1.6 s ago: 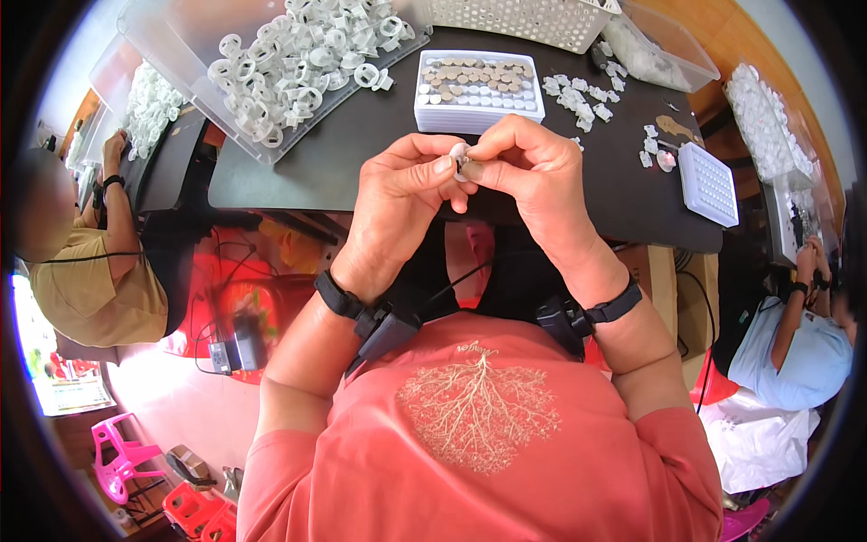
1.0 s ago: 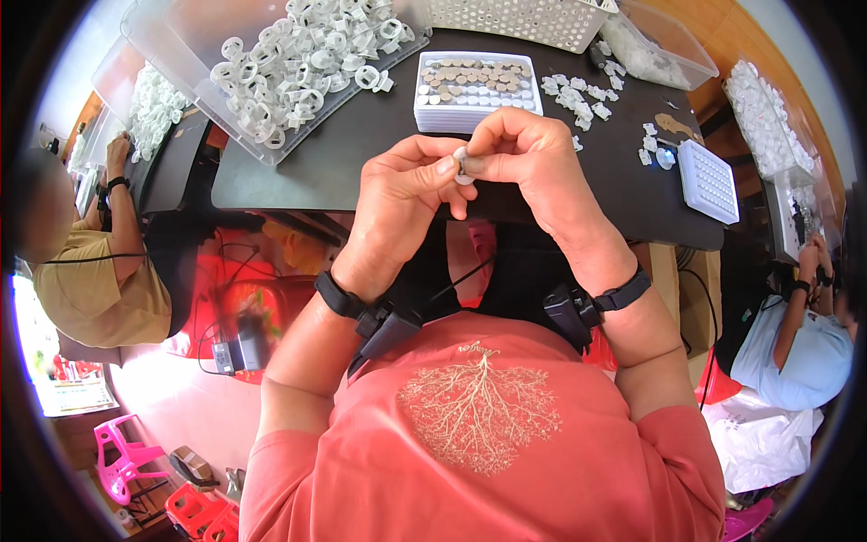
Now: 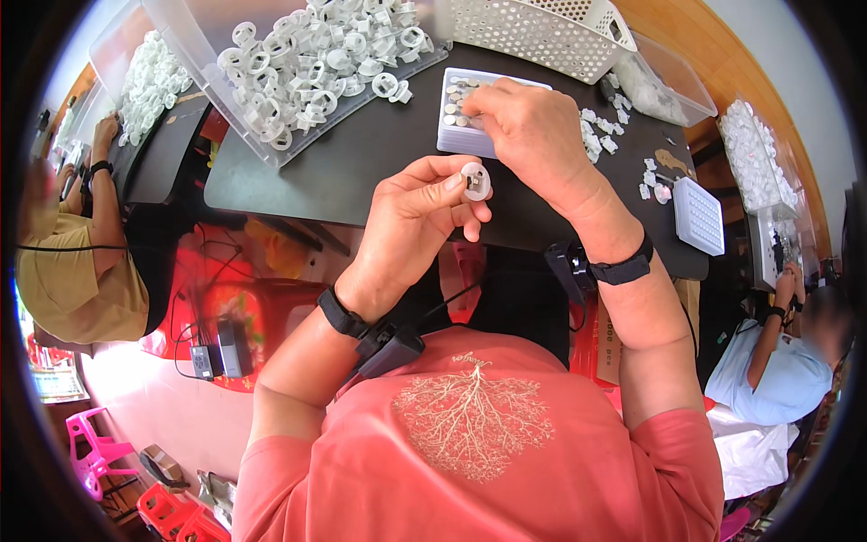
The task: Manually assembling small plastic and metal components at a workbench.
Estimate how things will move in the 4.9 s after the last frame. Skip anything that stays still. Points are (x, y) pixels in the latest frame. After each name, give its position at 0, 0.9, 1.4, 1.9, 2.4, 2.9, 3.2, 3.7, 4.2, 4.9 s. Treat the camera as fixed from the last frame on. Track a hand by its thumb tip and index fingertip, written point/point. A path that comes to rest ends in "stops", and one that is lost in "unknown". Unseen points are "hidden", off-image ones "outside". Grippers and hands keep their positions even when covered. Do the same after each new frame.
round white plastic housing: (474, 182) (471, 175) (466, 172) (476, 180) (500, 196) (511, 204) (518, 211) (529, 217) stops
silver button cell battery: hidden (481, 178) (478, 177) (485, 184) (510, 196) (522, 208) (529, 209) (539, 218) hidden hidden
left hand: (457, 171)/(476, 166) (453, 164)/(474, 162) (451, 160)/(471, 160) (461, 166)/(479, 167) (484, 181)/(500, 183) (498, 189)/(516, 189) (506, 199)/(519, 196) (515, 205)/(528, 203) (525, 207)/(536, 192) (548, 234)/(549, 200)
right hand: (488, 114)/(478, 115) (495, 174)/(492, 174) (478, 174)/(484, 174) (486, 180)/(489, 179) (511, 193)/(510, 183) (525, 207)/(526, 196) (532, 206)/(533, 198) (544, 212)/(545, 201) (545, 213)/(550, 207) (552, 220)/(558, 217)

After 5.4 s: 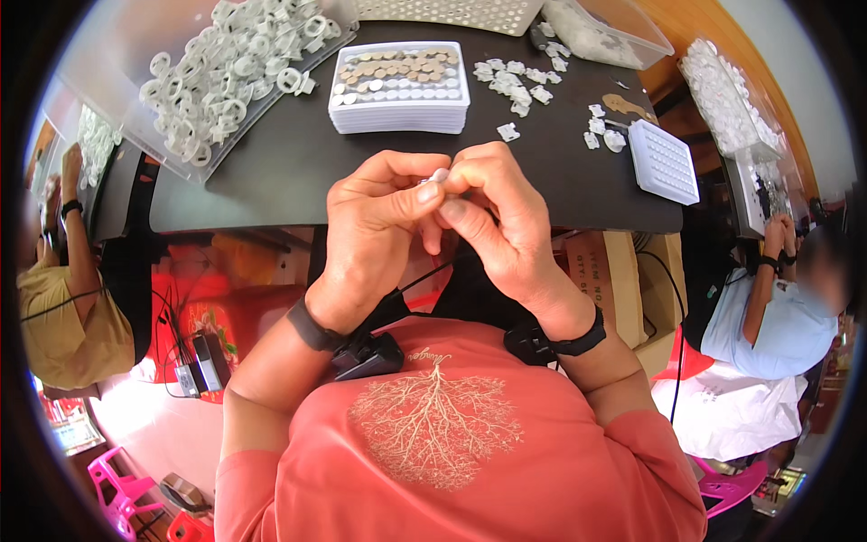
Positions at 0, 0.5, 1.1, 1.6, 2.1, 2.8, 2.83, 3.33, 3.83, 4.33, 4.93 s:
small white plastic cover: (508, 131) (508, 131) (515, 145) (525, 177) (494, 192) (427, 161) (428, 161) (425, 166) (427, 170) (426, 173) (432, 175)
left hand: (436, 180)/(442, 164) (444, 177)/(451, 163) (416, 172)/(437, 155) (406, 178)/(431, 157) (399, 167)/(429, 156) (399, 162)/(427, 152) (400, 161)/(428, 152) (401, 158)/(430, 150) (398, 155)/(428, 151) (398, 158)/(426, 153) (409, 165)/(428, 160)
right hand: (447, 202)/(451, 190) (450, 205)/(461, 188) (534, 148)/(529, 143) (527, 206)/(538, 174) (507, 197)/(510, 187) (440, 167)/(431, 168) (442, 166)/(433, 166) (440, 163)/(432, 168) (435, 162)/(420, 159) (436, 170)/(429, 164) (434, 164)/(427, 156)

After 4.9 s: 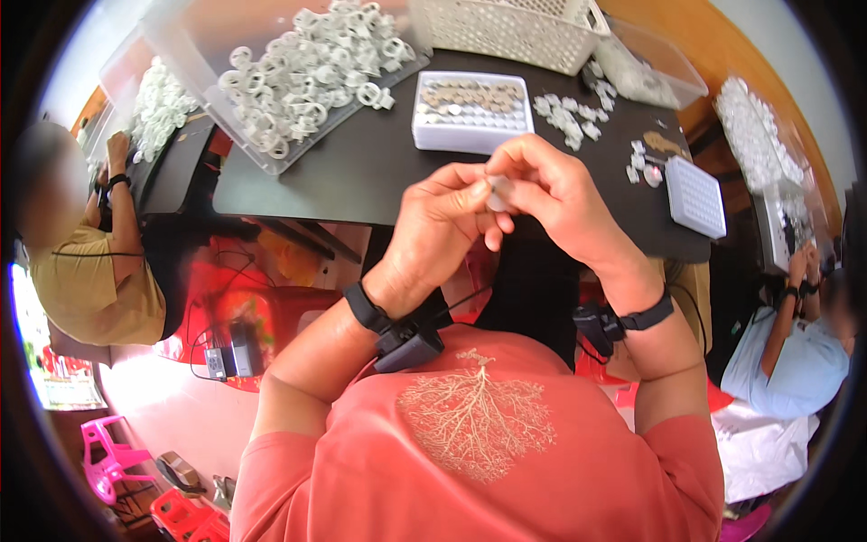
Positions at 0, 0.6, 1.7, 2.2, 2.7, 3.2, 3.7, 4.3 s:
round white plastic housing: (497, 194) outside hidden hidden hidden hidden hidden hidden
small white plastic cover: (497, 191) outside hidden hidden hidden hidden hidden hidden
round white plastic housing: (367, 93) (367, 93) (431, 166) (482, 199) (451, 162) (444, 164) (438, 155) (446, 150)
silver button cell battery: hidden hidden hidden hidden hidden hidden (441, 182) (417, 229)
left hand: (480, 179)/(494, 178) (350, 131)/(353, 117) (408, 165)/(429, 150) (459, 195)/(478, 185) (440, 165)/(449, 155) (420, 159)/(449, 155) (419, 152)/(442, 147) (422, 145)/(445, 144)
right hand: (501, 181)/(497, 173) (416, 3)/(417, 0) (441, 153)/(435, 148) (492, 187)/(485, 172) (483, 125)/(481, 121) (467, 103)/(465, 104) (458, 189)/(456, 181) (425, 233)/(421, 225)

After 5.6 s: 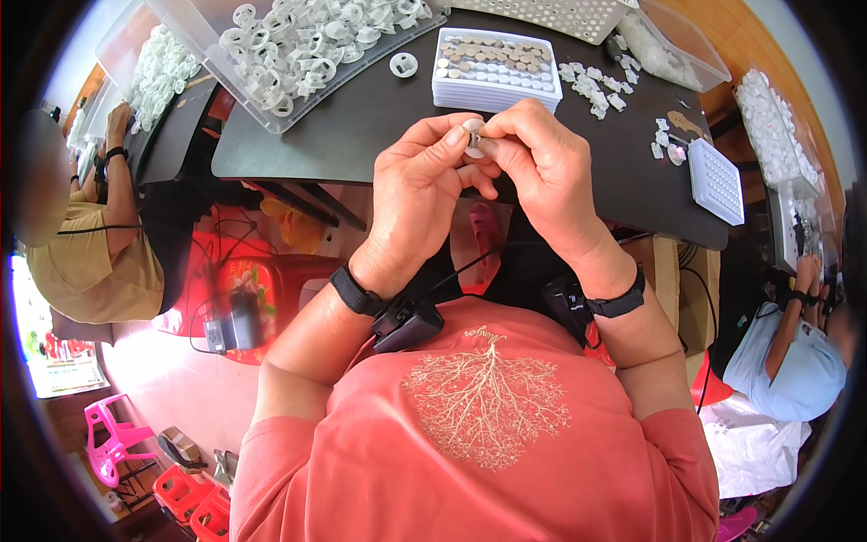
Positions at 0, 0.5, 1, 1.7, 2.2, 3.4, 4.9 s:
round white plastic housing: (474, 138) (481, 144) (478, 136) (464, 127) (463, 122) (465, 127) (530, 157)
left hand: (455, 126)/(479, 122) (464, 131)/(485, 129) (464, 130)/(480, 121) (448, 121)/(467, 116) (440, 114)/(467, 112) (446, 116)/(469, 116) (528, 168)/(533, 148)
right hand: (498, 139)/(497, 136) (497, 137)/(502, 143) (488, 127)/(492, 126) (480, 62)/(481, 62) (480, 108)/(483, 107) (486, 134)/(490, 139) (534, 161)/(539, 165)

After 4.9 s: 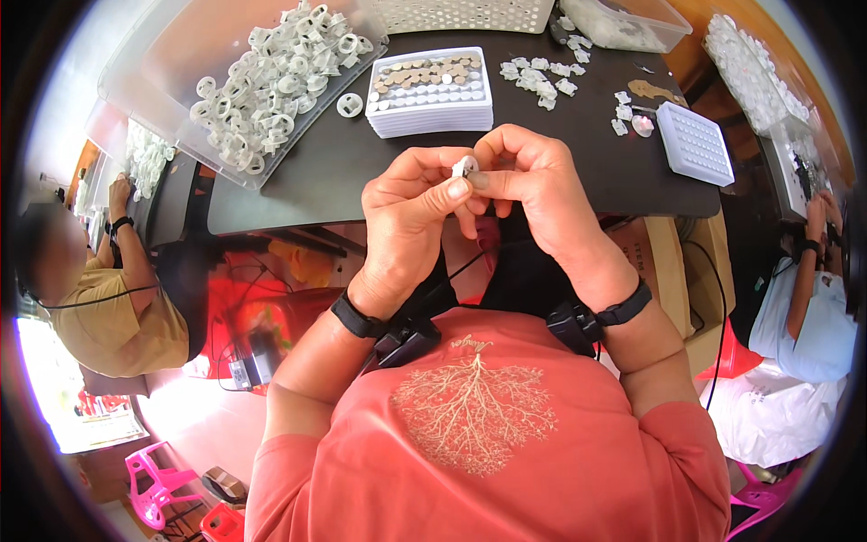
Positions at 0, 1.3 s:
left hand: (462, 182)/(469, 160) (493, 183)/(489, 151)
right hand: (469, 174)/(477, 176) (493, 162)/(495, 161)

